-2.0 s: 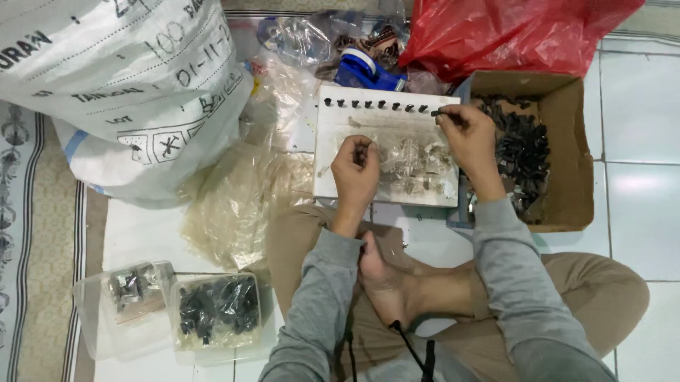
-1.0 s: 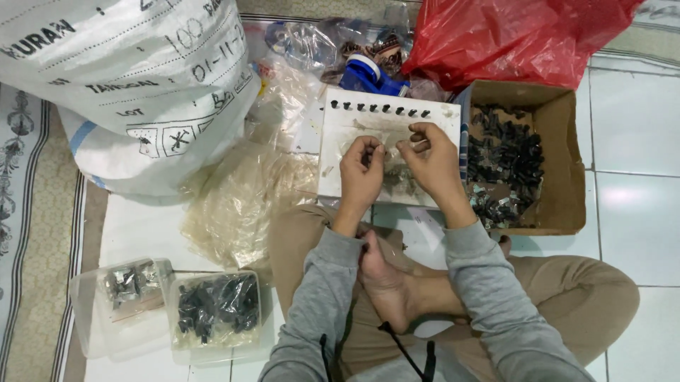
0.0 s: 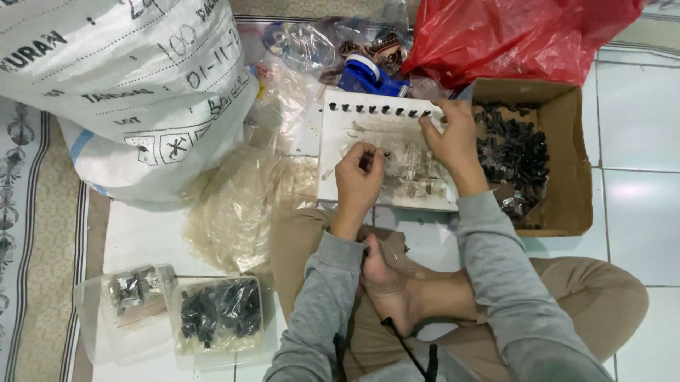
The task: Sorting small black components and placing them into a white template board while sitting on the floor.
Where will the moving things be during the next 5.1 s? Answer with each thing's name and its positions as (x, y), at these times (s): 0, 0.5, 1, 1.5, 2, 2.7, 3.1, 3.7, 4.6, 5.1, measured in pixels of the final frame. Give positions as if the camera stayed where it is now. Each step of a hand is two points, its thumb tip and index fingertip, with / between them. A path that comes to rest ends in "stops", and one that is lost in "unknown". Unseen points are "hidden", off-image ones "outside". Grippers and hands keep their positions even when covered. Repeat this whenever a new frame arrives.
small clear plastic bag: (395, 166) (394, 165) (393, 170) (390, 168) (386, 162) (371, 156) (365, 154) (370, 164) (365, 155) (361, 166)
small black component: (333, 106) (333, 106) (333, 106) (333, 106) (333, 106) (333, 106) (333, 106) (333, 106) (357, 109) hidden
left hand: (377, 152)/(378, 156) (376, 150)/(377, 154) (387, 153)/(386, 158) (369, 148)/(370, 155) (360, 144)/(364, 152) (342, 147)/(346, 153) (342, 143)/(344, 149) (345, 147)/(347, 154) (337, 144)/(341, 150) (388, 158)/(388, 163)
right hand: (424, 118)/(433, 102) (414, 121)/(416, 112) (401, 154)/(396, 143) (404, 121)/(407, 100) (394, 116)/(393, 105) (384, 111)/(381, 103) (365, 108)/(362, 99) (365, 139)/(363, 130) (358, 114)/(358, 104) (391, 158)/(393, 149)

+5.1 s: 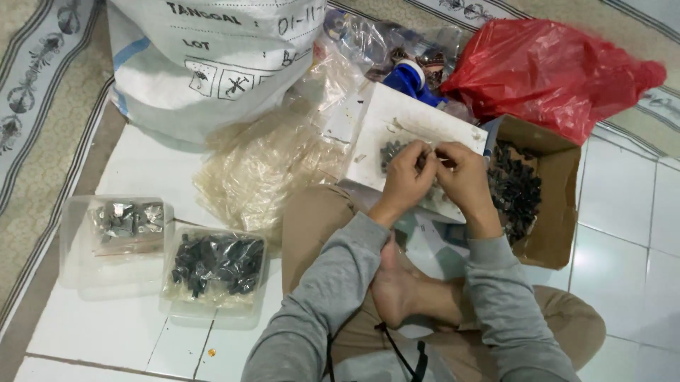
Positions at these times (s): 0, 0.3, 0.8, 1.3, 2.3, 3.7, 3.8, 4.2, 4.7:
small clear plastic bag: (402, 157) (440, 176) (475, 216) (474, 201) (443, 155) (433, 160) (432, 159) (435, 163) (434, 167)
left hand: (434, 154)/(431, 158) (446, 174)/(446, 176) (396, 149)/(359, 127) (471, 197)/(460, 192) (422, 181)/(430, 175) (420, 193)/(433, 173) (419, 194)/(431, 171) (421, 199)/(431, 193) (417, 205)/(429, 198)
right hand: (429, 157)/(432, 150) (448, 173)/(443, 162) (487, 204)/(489, 196) (485, 196)/(489, 188) (449, 186)/(454, 187) (427, 204)/(433, 197) (426, 206)/(433, 204) (440, 201)/(448, 197) (437, 207)/(445, 195)

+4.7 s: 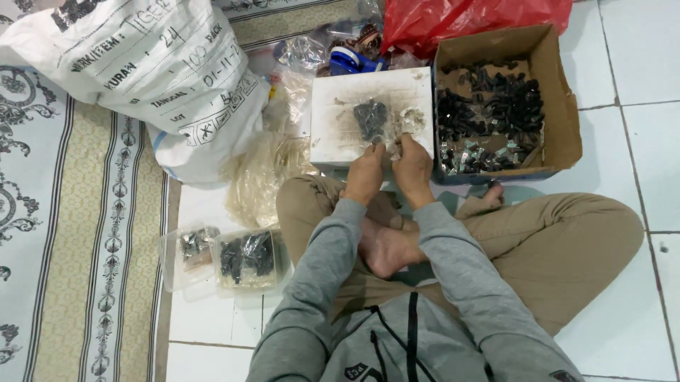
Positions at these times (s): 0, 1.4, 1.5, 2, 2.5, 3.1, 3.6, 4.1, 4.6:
left hand: (374, 162)/(381, 151) (363, 118)/(346, 96) (357, 117)/(347, 90) (389, 133)/(385, 104) (390, 168)/(379, 137) (380, 168)/(382, 164) (364, 131)/(342, 132) (345, 102)/(339, 91) (389, 125)/(366, 93)
right hand: (398, 157)/(397, 143) (411, 149)/(400, 138) (410, 150)/(400, 137) (406, 156)/(401, 146) (408, 165)/(406, 154) (408, 162)/(405, 149) (409, 162)/(408, 146) (411, 153)/(411, 142) (407, 159)/(409, 144)

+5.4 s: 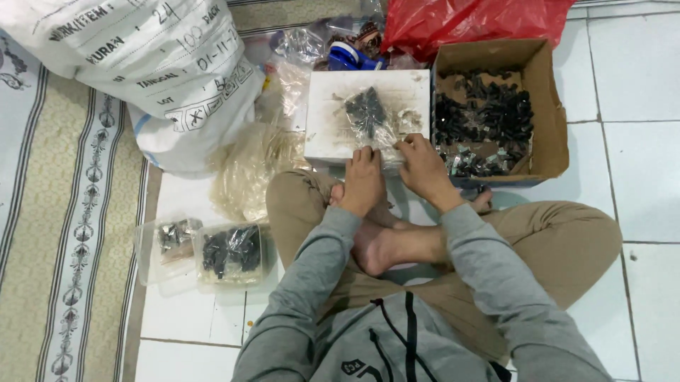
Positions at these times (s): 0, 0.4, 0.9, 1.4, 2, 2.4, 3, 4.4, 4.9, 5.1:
left hand: (377, 175)/(378, 154) (388, 189)/(381, 147) (383, 158)/(383, 153) (370, 154)/(364, 145) (370, 143)/(371, 141) (357, 129)/(357, 130) (387, 148)/(377, 124) (381, 148)/(374, 121) stops
right hand: (403, 167)/(396, 148) (407, 188)/(397, 151) (399, 146)/(399, 145) (388, 158)/(391, 134) (385, 134)/(390, 132) (374, 117)/(382, 119) (396, 98)/(397, 94) (374, 65)/(376, 56) (382, 66)/(387, 44) (381, 65)/(390, 44)

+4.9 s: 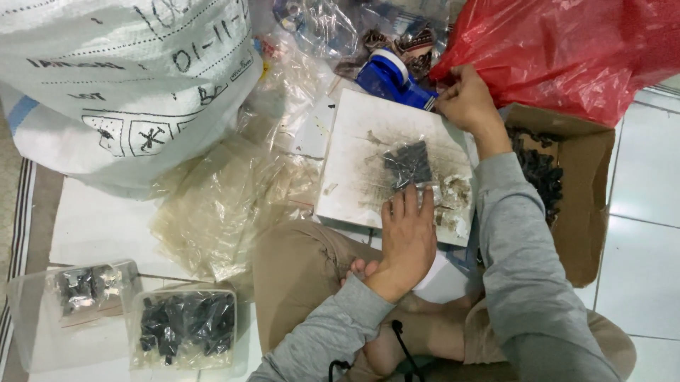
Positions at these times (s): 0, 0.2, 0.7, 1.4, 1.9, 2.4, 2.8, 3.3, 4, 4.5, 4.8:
small clear plastic bag: (408, 167) (408, 166) (409, 166) (407, 168) (406, 170) (406, 172) (409, 167) (444, 199) (431, 213) (428, 200) (411, 192)
left hand: (429, 227)/(428, 189) (429, 223)/(427, 189) (428, 222)/(427, 189) (429, 238)/(425, 204) (423, 236)/(422, 211) (421, 228)/(420, 214) (419, 210)/(418, 189) (413, 184)/(418, 179) (410, 214)/(411, 179) (416, 214)/(400, 175) (386, 195)/(378, 189)
right hand: (439, 101)/(451, 72) (440, 102)/(457, 75) (441, 104)/(473, 53) (429, 186)/(457, 151) (420, 182)/(446, 150) (422, 184)/(471, 154) (450, 230)/(462, 216) (467, 196)/(458, 177) (456, 216)/(480, 187) (440, 220)/(455, 191) (430, 187)/(441, 181)

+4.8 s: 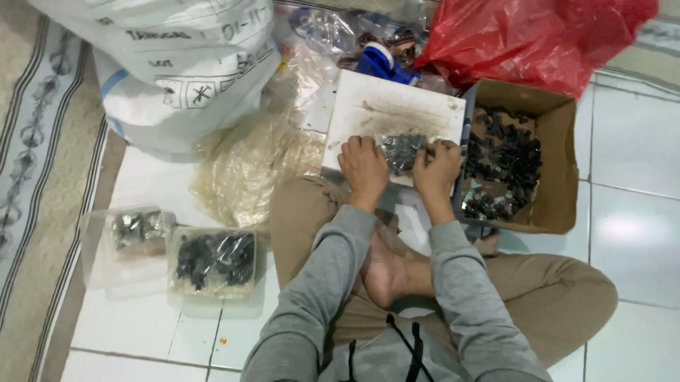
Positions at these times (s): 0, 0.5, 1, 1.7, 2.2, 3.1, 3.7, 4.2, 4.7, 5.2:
small clear plastic bag: (404, 153) (394, 155) (203, 250) (198, 248) (236, 252) hidden hidden hidden hidden hidden
left hand: (382, 151)/(375, 146) (364, 162)/(354, 142) (193, 272)/(164, 260) (225, 276)/(195, 256) (239, 262)/(216, 240) (522, 186)/(552, 170) (509, 178)/(512, 178) (505, 173)/(509, 147) (507, 182)/(508, 175) (491, 179)/(492, 179)
right hand: (421, 152)/(430, 146) (410, 148)/(421, 137) (224, 230)/(214, 213) (219, 271)/(204, 244) (394, 205)/(397, 201) (526, 190)/(520, 195) (541, 185)/(532, 189) (535, 176)/(529, 174) (519, 176)/(513, 177) (507, 179)/(504, 184)

